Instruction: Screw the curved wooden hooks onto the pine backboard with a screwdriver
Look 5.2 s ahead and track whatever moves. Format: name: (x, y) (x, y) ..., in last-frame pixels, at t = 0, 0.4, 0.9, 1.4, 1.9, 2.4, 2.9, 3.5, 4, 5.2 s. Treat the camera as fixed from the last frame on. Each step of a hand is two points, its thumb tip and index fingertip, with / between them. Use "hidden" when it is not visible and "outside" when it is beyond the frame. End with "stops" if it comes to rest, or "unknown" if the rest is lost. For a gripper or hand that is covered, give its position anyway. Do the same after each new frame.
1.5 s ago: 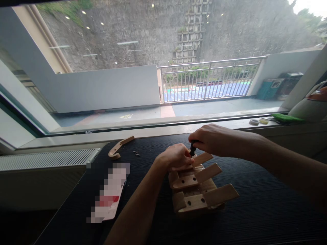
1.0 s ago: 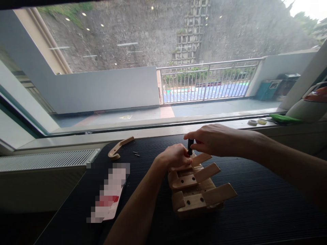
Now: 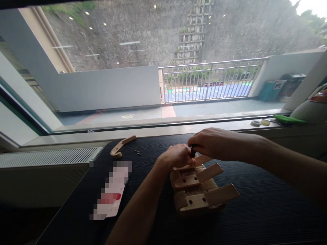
left hand: (196, 163)/(191, 165) (195, 163)/(190, 165) (195, 163)/(191, 165) (196, 163)/(191, 164) (198, 161)/(193, 163) (194, 163)/(189, 165) (185, 165)/(188, 163) stops
right hand: (196, 148)/(197, 153) (195, 148)/(198, 154) (198, 147)/(201, 152) (196, 146)/(202, 151) (198, 147)/(201, 153) (197, 147)/(201, 152) (204, 150)/(204, 155) (193, 149)/(196, 151) (198, 147)/(194, 152) (196, 147)/(196, 151)

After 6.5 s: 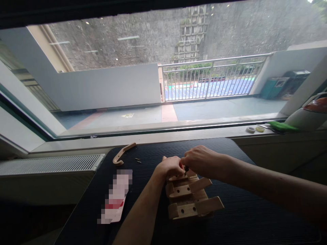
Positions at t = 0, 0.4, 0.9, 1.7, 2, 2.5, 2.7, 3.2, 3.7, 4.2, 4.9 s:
black-handled screwdriver: (186, 167) (185, 168) (186, 166) (185, 169) (185, 167) (185, 168) (182, 163) (186, 182) (192, 180) (181, 166) (183, 167)
pine backboard with wooden hooks: (188, 193) (187, 194) (188, 193) (188, 193) (188, 191) (194, 200) (192, 196) (175, 168) (174, 167) (166, 158) (168, 157)
left hand: (182, 174)/(181, 174) (180, 174)/(181, 173) (181, 174)/(181, 173) (182, 174)/(181, 174) (180, 166)/(178, 165) (182, 174)/(171, 176) (179, 168)/(173, 168) (169, 172)/(163, 162) (167, 170)/(163, 162) (159, 159)/(154, 152) (162, 160)/(157, 152)
right hand: (191, 165)/(187, 168) (188, 165)/(187, 168) (188, 165)/(187, 164) (186, 165)/(191, 168) (186, 165)/(189, 166) (186, 170)/(190, 172) (189, 169)/(189, 174) (192, 183)/(184, 183) (197, 187)/(194, 178) (180, 167)/(178, 163) (182, 169)/(180, 164)

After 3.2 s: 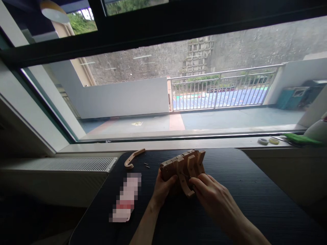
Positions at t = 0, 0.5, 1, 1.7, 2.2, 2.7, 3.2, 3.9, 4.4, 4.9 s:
black-handled screwdriver: (192, 186) (198, 185) (187, 171) (189, 172) (185, 173) (185, 173) (185, 175) (187, 176) stops
pine backboard with wooden hooks: (182, 174) (181, 173) (174, 164) (175, 163) (171, 163) (172, 162) stops
left hand: (176, 176)/(171, 167) (174, 174)/(170, 168) (167, 164)/(163, 158) (170, 165)/(165, 157) (167, 166)/(163, 160) (168, 166)/(164, 160) (169, 167)/(165, 161) stops
right hand: (198, 187)/(191, 187) (203, 193)/(200, 183) (186, 172)/(185, 168) (189, 175)/(187, 170) (187, 177)/(184, 171) (186, 177)/(185, 172) (186, 177)/(186, 175) (188, 176)/(186, 174) (188, 178)/(186, 169) (188, 176)/(186, 172)

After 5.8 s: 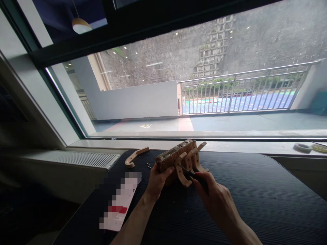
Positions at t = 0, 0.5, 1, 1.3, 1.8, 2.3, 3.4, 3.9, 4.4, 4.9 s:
black-handled screwdriver: (197, 178) (196, 178) (197, 179) (197, 180) (196, 179) (206, 176) (185, 158) stops
pine backboard with wooden hooks: (178, 161) (178, 161) (178, 161) (178, 162) (178, 161) (179, 165) (190, 186) (196, 191) stops
left hand: (173, 168)/(169, 160) (173, 168)/(169, 160) (173, 168)/(169, 160) (173, 168)/(169, 160) (173, 167)/(170, 160) (169, 165)/(167, 158) (178, 170)/(174, 166) (184, 169)/(189, 167) (191, 168)/(192, 167) (189, 167)/(191, 161)
right hand: (197, 181)/(197, 176) (200, 181)/(197, 175) (197, 181)/(198, 179) (197, 182)/(196, 175) (195, 181)/(195, 178) (204, 179)/(208, 173) (186, 161)/(181, 150) (186, 156)/(179, 150) (187, 158)/(181, 155) (187, 154)/(184, 151)

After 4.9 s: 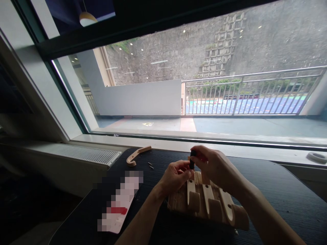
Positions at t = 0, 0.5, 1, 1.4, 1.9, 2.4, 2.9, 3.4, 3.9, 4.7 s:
left hand: (195, 171)/(197, 165) (195, 173)/(198, 168) (195, 171)/(198, 167) (195, 173)/(197, 172) (196, 174)/(198, 173) (196, 174)/(197, 172) (196, 174)/(198, 174) stops

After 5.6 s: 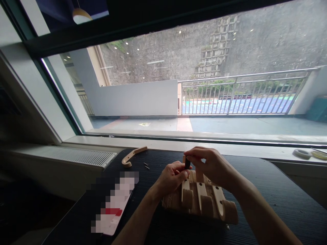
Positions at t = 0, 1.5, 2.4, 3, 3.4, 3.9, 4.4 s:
left hand: (190, 172)/(193, 176) (189, 172)/(187, 179) (189, 171)/(187, 180) (189, 171)/(185, 180) (192, 172)/(192, 174) stops

